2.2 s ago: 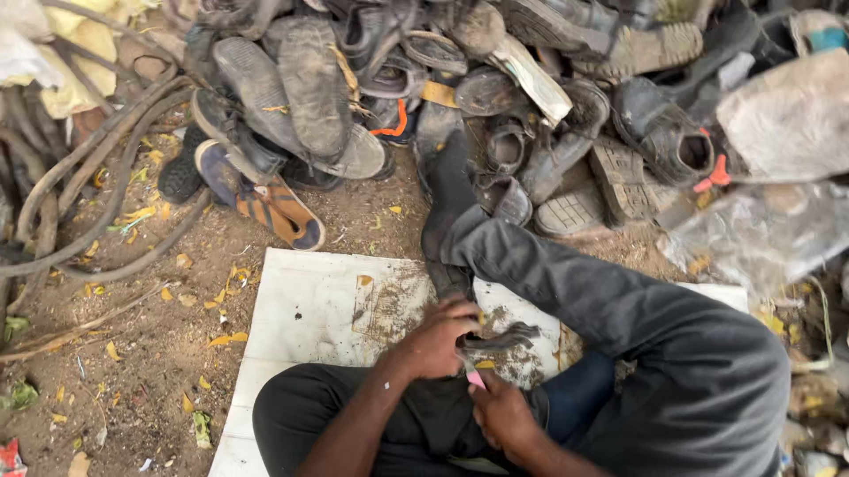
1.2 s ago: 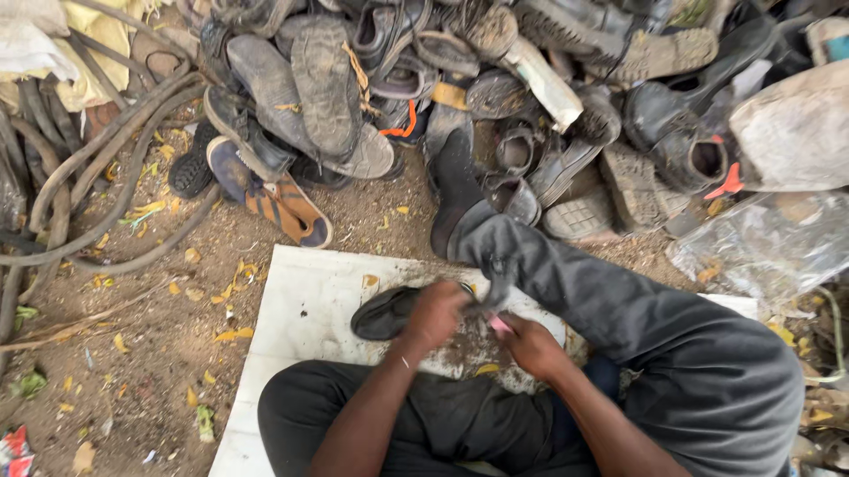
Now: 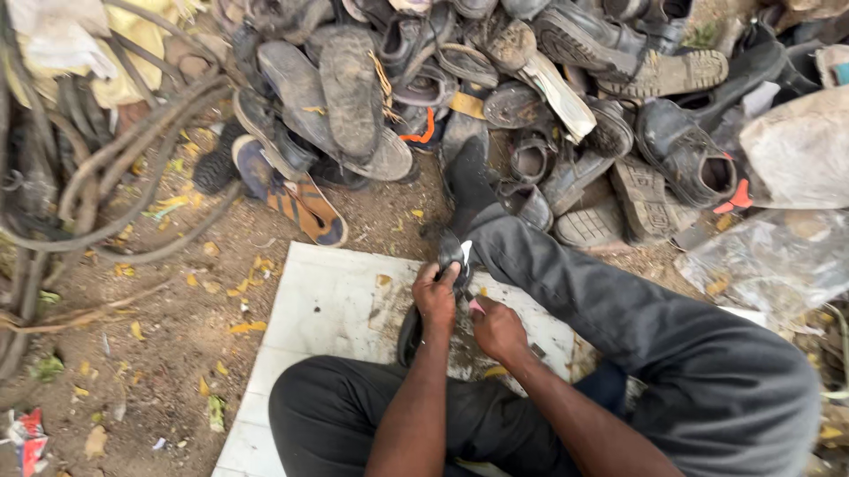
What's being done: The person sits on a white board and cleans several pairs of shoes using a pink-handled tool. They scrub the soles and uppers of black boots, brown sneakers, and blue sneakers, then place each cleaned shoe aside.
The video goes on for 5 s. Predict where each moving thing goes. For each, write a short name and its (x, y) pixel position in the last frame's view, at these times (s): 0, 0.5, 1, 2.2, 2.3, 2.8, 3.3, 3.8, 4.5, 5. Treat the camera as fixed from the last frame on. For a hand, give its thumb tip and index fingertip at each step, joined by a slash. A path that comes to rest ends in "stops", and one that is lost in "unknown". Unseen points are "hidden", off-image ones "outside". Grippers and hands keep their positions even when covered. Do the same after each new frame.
pink-handled knife: (474, 305) (466, 306) (464, 311) (466, 299) (470, 302) (455, 311) (461, 332) (474, 353) (490, 393) (490, 400)
black leather shoe: (431, 298) (429, 297) (436, 287) (431, 303) (438, 300) (426, 305) (430, 298) (438, 285) (449, 301) (461, 302)
left hand: (454, 266)/(450, 269) (443, 267)/(440, 262) (427, 263)/(427, 264) (445, 285)/(433, 288) (441, 286)/(432, 288) (433, 286)/(429, 285) (427, 279)/(422, 278) (447, 312)/(429, 302) (463, 326)/(457, 320) (472, 322)/(468, 321)
right hand: (474, 310)/(476, 304) (473, 328)/(478, 317) (475, 336)/(477, 329) (475, 312)/(476, 302) (469, 317)/(471, 302) (466, 319)/(463, 317) (470, 348)/(469, 346) (478, 363)/(477, 350) (492, 396)/(493, 391) (487, 405)/(486, 410)

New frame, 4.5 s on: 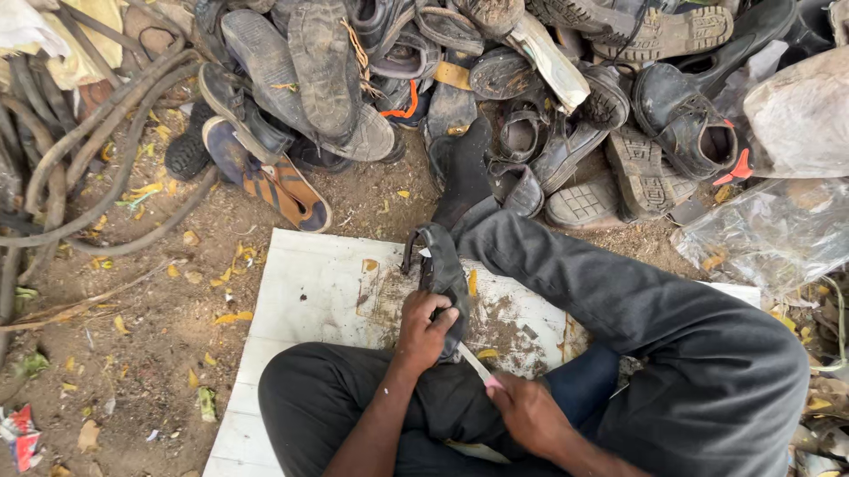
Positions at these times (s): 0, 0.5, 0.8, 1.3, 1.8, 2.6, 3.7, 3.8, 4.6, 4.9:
pink-handled knife: (486, 378) (486, 384) (481, 381) (494, 366) (463, 314) hidden hidden hidden hidden hidden
black leather shoe: (442, 285) (454, 286) (457, 285) (439, 292) (426, 299) (421, 287) (421, 301) (427, 284) (433, 276) (434, 281)
left hand: (457, 310)/(450, 304) (466, 307)/(462, 305) (459, 304)/(461, 306) (443, 303)/(433, 315) (421, 304)/(407, 308) (420, 305)/(408, 315) (430, 315)/(422, 318) (428, 302)/(420, 305) (439, 296)/(429, 300) (439, 296)/(427, 302)
right hand: (488, 381)/(489, 375) (482, 391)/(483, 395) (471, 380)/(479, 381) (494, 385)/(498, 373) (459, 323)/(455, 294) (450, 327)/(439, 307) (448, 315)/(442, 297) (457, 308)/(452, 292) (461, 305)/(454, 281) (464, 313)/(457, 290)

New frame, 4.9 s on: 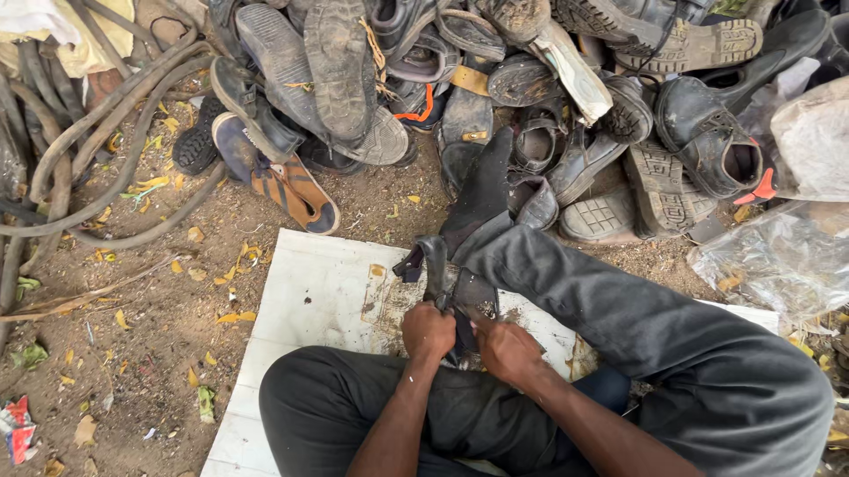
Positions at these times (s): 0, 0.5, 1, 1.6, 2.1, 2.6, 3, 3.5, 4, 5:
pink-handled knife: hidden hidden hidden hidden hidden (538, 340) (526, 342) (508, 341) (515, 333) (531, 316)
black leather shoe: (447, 291) (448, 288) (454, 292) (451, 288) (445, 300) (415, 271) (459, 276) (424, 272) (679, 209) hidden
black shoe sole: hidden hidden hidden hidden hidden (481, 310) (481, 310) (481, 310) (481, 310) (183, 300)
left hand: (451, 308)/(439, 312) (448, 307)/(436, 313) (454, 314)/(441, 317) (447, 312)/(438, 317) (444, 327)/(436, 333) (451, 312)/(426, 298) (485, 325)/(450, 298) (433, 325)/(431, 317) (611, 275)/(592, 217) (196, 364)/(199, 331)
right hand: (476, 327)/(470, 303) (479, 332)/(472, 306) (478, 331)/(470, 309) (484, 348)/(470, 312) (491, 365)/(477, 336) (544, 356)/(540, 336) (533, 357)/(525, 334) (516, 355)/(513, 335) (507, 371)/(506, 356) (541, 340)/(542, 311)

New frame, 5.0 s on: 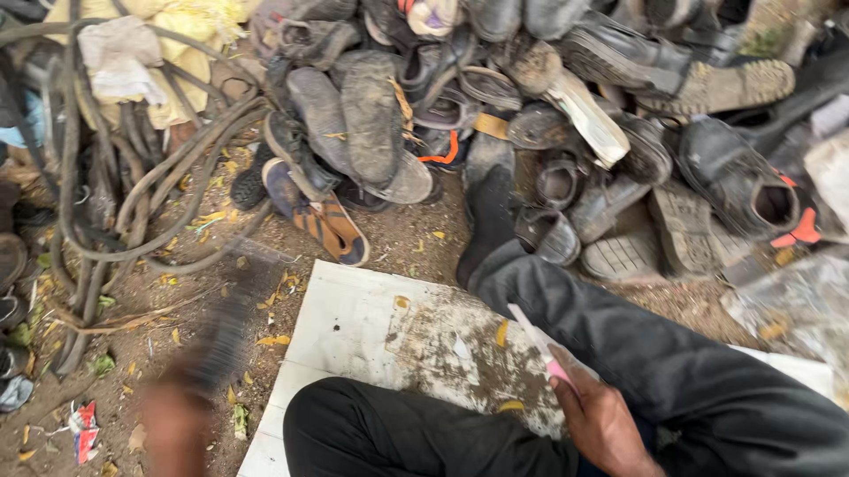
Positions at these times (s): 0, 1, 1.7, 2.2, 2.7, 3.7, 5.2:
pink-handled knife: (547, 355) (505, 363) (509, 383) (515, 383) (451, 330) (465, 367) (498, 420)
tan and navy sneaker: (316, 215) (333, 279) (394, 317) (421, 290) (422, 290) (426, 297) (462, 314)
blue sneaker with grey sole: (322, 119) (322, 119) (300, 148) (296, 190) stops
black shoe with dusty sole: (373, 119) (373, 119) (340, 215) (311, 254) stops
left hand: (235, 383)/(239, 353) (298, 310)/(299, 312) (391, 334)/(389, 329) (429, 332)/(428, 329) (432, 345)/(438, 334) (449, 346)/(449, 347) (479, 333)/(485, 333)
right hand: (555, 381)/(558, 350) (518, 391)/(515, 361) (524, 413)/(524, 373) (522, 411)/(521, 370) (470, 353)/(456, 327) (471, 380)/(474, 380) (499, 448)/(509, 428)

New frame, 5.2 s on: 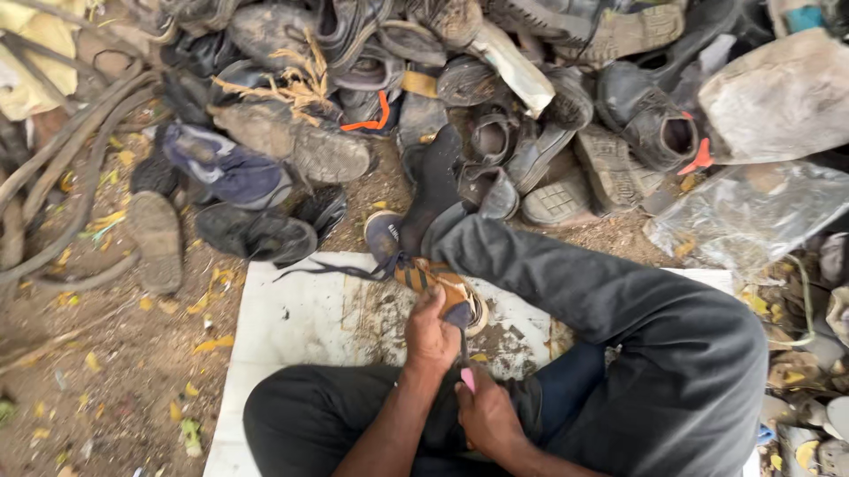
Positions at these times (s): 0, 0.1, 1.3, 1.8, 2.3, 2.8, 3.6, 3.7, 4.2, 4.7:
pink-handled knife: (467, 372) (475, 375) (496, 357) (462, 309) (461, 334) (442, 336) (450, 313) (450, 332) (444, 341) (456, 375)
tan and navy sneaker: (424, 274) (427, 276) (395, 333) (386, 312) (381, 317) (377, 317) (396, 302) (392, 308) (396, 300) (387, 299)
left hand: (441, 294)/(447, 293) (442, 295)/(451, 299) (469, 313)/(469, 307) (431, 273)/(429, 287) (419, 275)/(419, 277) (380, 274)/(382, 269) (417, 274)/(419, 281) (410, 276)/(413, 282) (386, 269)/(392, 273) (401, 276)/(388, 273)
right hand: (472, 397)/(478, 378) (471, 390)/(476, 369) (497, 368)/(496, 354) (473, 329)/(470, 310) (460, 332)/(459, 315) (446, 352)/(445, 339) (454, 327)/(453, 310) (454, 335)/(456, 321) (446, 353)/(453, 344) (458, 386)/(462, 379)

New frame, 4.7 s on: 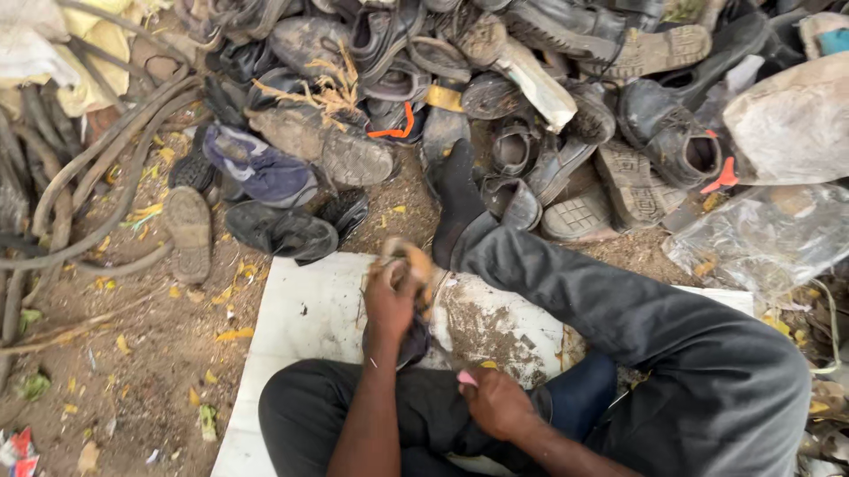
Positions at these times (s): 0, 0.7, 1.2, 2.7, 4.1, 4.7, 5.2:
pink-handled knife: (466, 378) (466, 301) (465, 309) (454, 320) (483, 325) (489, 349) (465, 326)
tan and navy sneaker: (402, 298) (420, 279) (417, 283) (414, 284) (415, 277) stops
left hand: (416, 276)/(404, 273) (438, 283)/(430, 286) (432, 283)/(427, 289) (418, 292)/(419, 305) (465, 293)/(449, 311) (450, 299)/(455, 310) (437, 302)/(444, 299)
right hand: (467, 388)/(471, 382) (470, 312)/(467, 302) (470, 316)/(467, 305) (455, 342)/(465, 345) (490, 331)/(488, 320) (490, 358)/(496, 352) (466, 358)/(474, 342)

